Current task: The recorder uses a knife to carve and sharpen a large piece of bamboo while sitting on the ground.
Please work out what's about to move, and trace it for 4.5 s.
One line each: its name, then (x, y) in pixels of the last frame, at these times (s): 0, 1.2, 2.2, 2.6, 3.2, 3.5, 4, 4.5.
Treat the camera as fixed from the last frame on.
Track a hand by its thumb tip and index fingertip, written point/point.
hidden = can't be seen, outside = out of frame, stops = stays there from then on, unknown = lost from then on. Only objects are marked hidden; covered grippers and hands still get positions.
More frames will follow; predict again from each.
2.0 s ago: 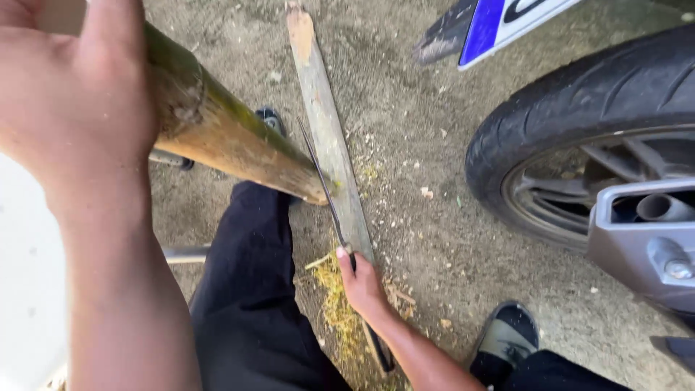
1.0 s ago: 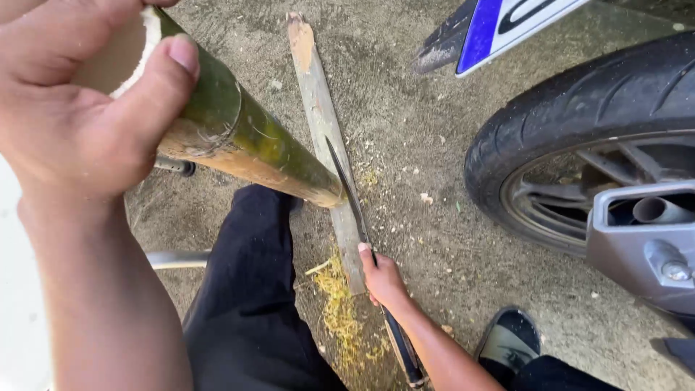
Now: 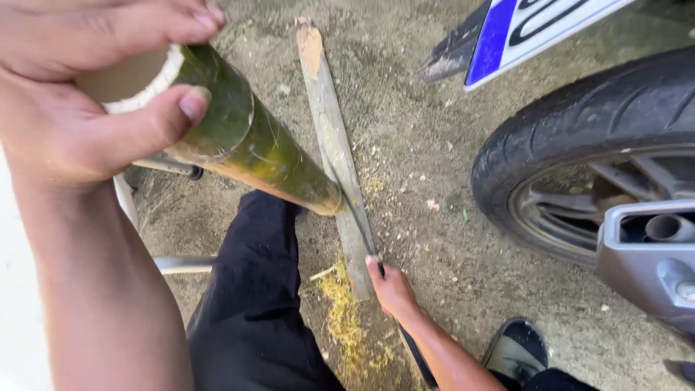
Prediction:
thick green and tan bamboo tube: (241, 136) (201, 130) (220, 137) (224, 141) (224, 143) (203, 144) (195, 137) (208, 143)
long knife with black handle: (374, 256) (353, 239) (364, 260) (363, 248) (367, 264) (367, 262) (365, 247) (362, 260)
left hand: (184, 85)/(183, 31) (215, 151)/(92, 74) (189, 135)/(101, 25) (180, 159)/(114, 34) (161, 148)/(108, 9) (125, 155)/outside (132, 162)/(138, 22) (125, 162)/(181, 51)
right hand: (368, 262)/(370, 280) (349, 245)/(355, 260) (358, 262)/(359, 278) (359, 255)/(363, 275) (362, 266)/(370, 289) (361, 268)/(365, 291) (360, 251)/(362, 268) (355, 266)/(354, 283)

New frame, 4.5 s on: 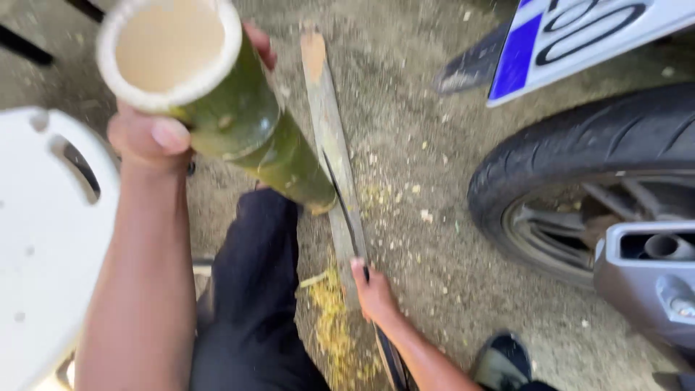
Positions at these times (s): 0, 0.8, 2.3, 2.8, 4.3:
thick green and tan bamboo tube: (250, 126) (298, 136) (278, 110) (286, 136) (285, 120)
long knife with black handle: (359, 260) (366, 243) (358, 237) (363, 261) (360, 242)
left hand: (176, 136)/(231, 33) (286, 71)/(267, 38) (234, 24)/(225, 10) (232, 55)/(225, 19) (255, 50)/(245, 41)
right hand: (353, 265)/(350, 282) (361, 253)/(365, 274) (352, 244)/(355, 261) (356, 268)/(353, 275) (354, 252)/(358, 275)

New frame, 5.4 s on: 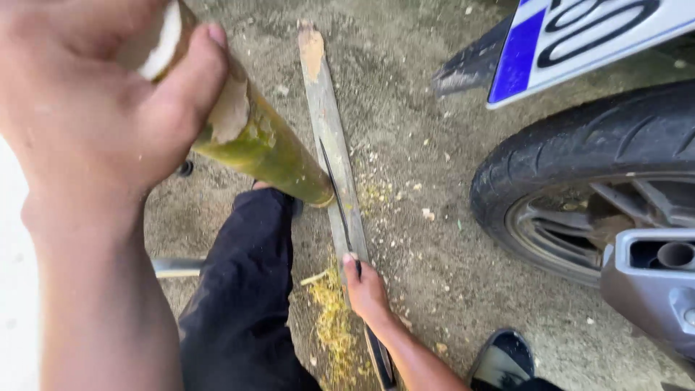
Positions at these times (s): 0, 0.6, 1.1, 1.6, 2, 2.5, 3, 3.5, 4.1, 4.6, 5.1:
thick green and tan bamboo tube: hidden hidden (273, 125) (270, 157) (271, 148) (280, 108) (275, 147) (290, 146) (289, 143) (279, 154) (280, 150)
long knife with black handle: (352, 253) (360, 255) (356, 243) (354, 271) (363, 259) (352, 231) (357, 266) (365, 256) (356, 254) (363, 262) (359, 272)
right hand: (347, 261)/(350, 279) (354, 263)/(351, 281) (350, 253)/(354, 272) (349, 278)/(344, 287) (357, 267)/(356, 288) (347, 241)/(351, 257) (351, 276)/(348, 292) (359, 262)/(361, 286) (350, 262)/(349, 271) (356, 268)/(358, 285) (353, 277)/(358, 291)

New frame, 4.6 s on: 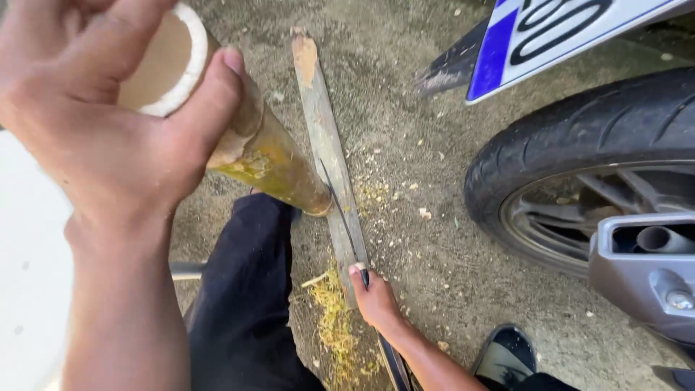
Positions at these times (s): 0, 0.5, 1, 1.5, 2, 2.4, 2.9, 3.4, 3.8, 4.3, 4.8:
thick green and tan bamboo tube: (258, 152) (259, 148) (260, 130) (259, 142) (269, 147) (248, 128) (241, 151) (250, 140) (256, 134) (259, 132) (252, 138)
long knife with black handle: (359, 264) (357, 274) (345, 246) (353, 270) (352, 256) (347, 244) (354, 263) (362, 260) (354, 251) (350, 250) (352, 268)
left hand: (195, 78)/(174, 18) (185, 79)/(162, 15) (194, 70)/(173, 13) (197, 72)/outside (221, 52)/outside (215, 82)/(193, 10) (188, 74)/outside (225, 93)/outside (245, 90)/(116, 27) (246, 98)/(94, 40) (234, 92)/(85, 34)
right hand: (352, 269)/(355, 287) (350, 279)/(356, 293) (339, 256)/(340, 273) (345, 280)/(345, 299) (345, 264)/(349, 285) (341, 252)/(345, 268) (346, 270)/(348, 288) (354, 268)/(358, 286) (347, 257)/(349, 273) (342, 260)/(345, 278) (346, 277)/(346, 286)

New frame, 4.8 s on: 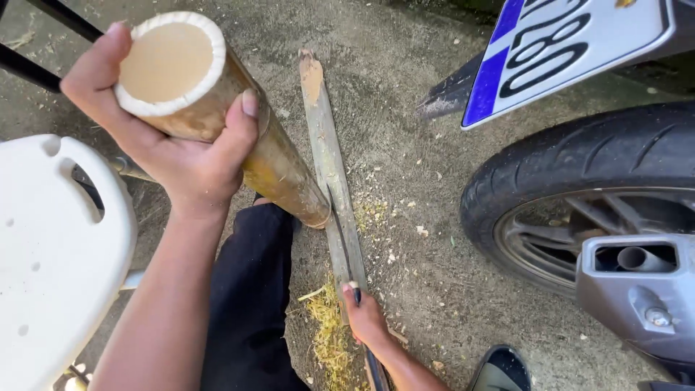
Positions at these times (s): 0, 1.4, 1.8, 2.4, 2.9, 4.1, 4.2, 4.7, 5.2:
thick green and tan bamboo tube: (263, 152) (253, 153) (258, 157) (256, 157) (254, 156) (257, 157) (253, 141) (254, 154) (252, 143)
long knife with black handle: (352, 281) (355, 259) (353, 270) (351, 269) (351, 271) (355, 271) (349, 256) (354, 275) (359, 260)
left hand: (248, 110)/(121, 58) (239, 120)/(118, 64) (243, 130)/(118, 77) (243, 129)/(124, 71) (238, 107)/(99, 66) (235, 106)/(101, 65) (231, 106)/(87, 72) (228, 108)/(92, 70) (231, 103)/(92, 63)
right hand: (345, 290)/(345, 299) (348, 268)/(350, 287) (345, 280)/(348, 300) (345, 275)/(349, 299) (343, 278)/(344, 298) (348, 279)/(350, 297) (340, 266)/(344, 288) (347, 283)/(342, 287) (352, 267)/(356, 287)

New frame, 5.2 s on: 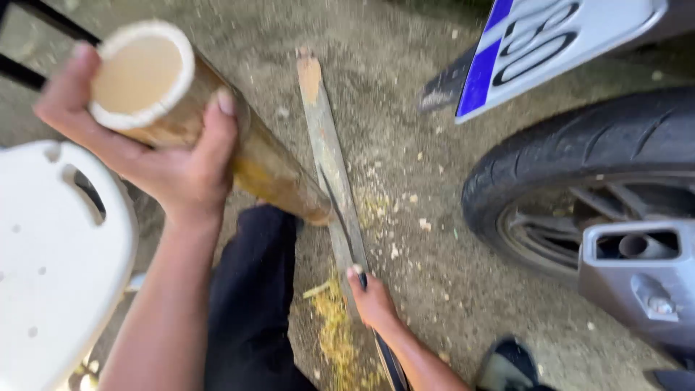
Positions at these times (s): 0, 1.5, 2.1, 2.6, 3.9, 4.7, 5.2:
thick green and tan bamboo tube: (248, 152) (250, 158) (238, 149) (241, 152) (238, 154) (207, 168) (228, 162)
long knife with black handle: (356, 266) (352, 283) (348, 281) (352, 270) (354, 273) (365, 290) (368, 283)
left hand: (228, 116)/(102, 83) (234, 115)/(105, 85) (223, 126)/(97, 93) (221, 126)/(95, 92) (223, 129)/(97, 89) (140, 151)/(125, 92) (151, 164)/(152, 98)
right hand: (350, 273)/(354, 293) (346, 289)/(348, 307) (341, 289)/(347, 311) (345, 278)/(347, 296) (348, 281)/(352, 301) (356, 294)/(365, 317) (356, 295)/(361, 301)

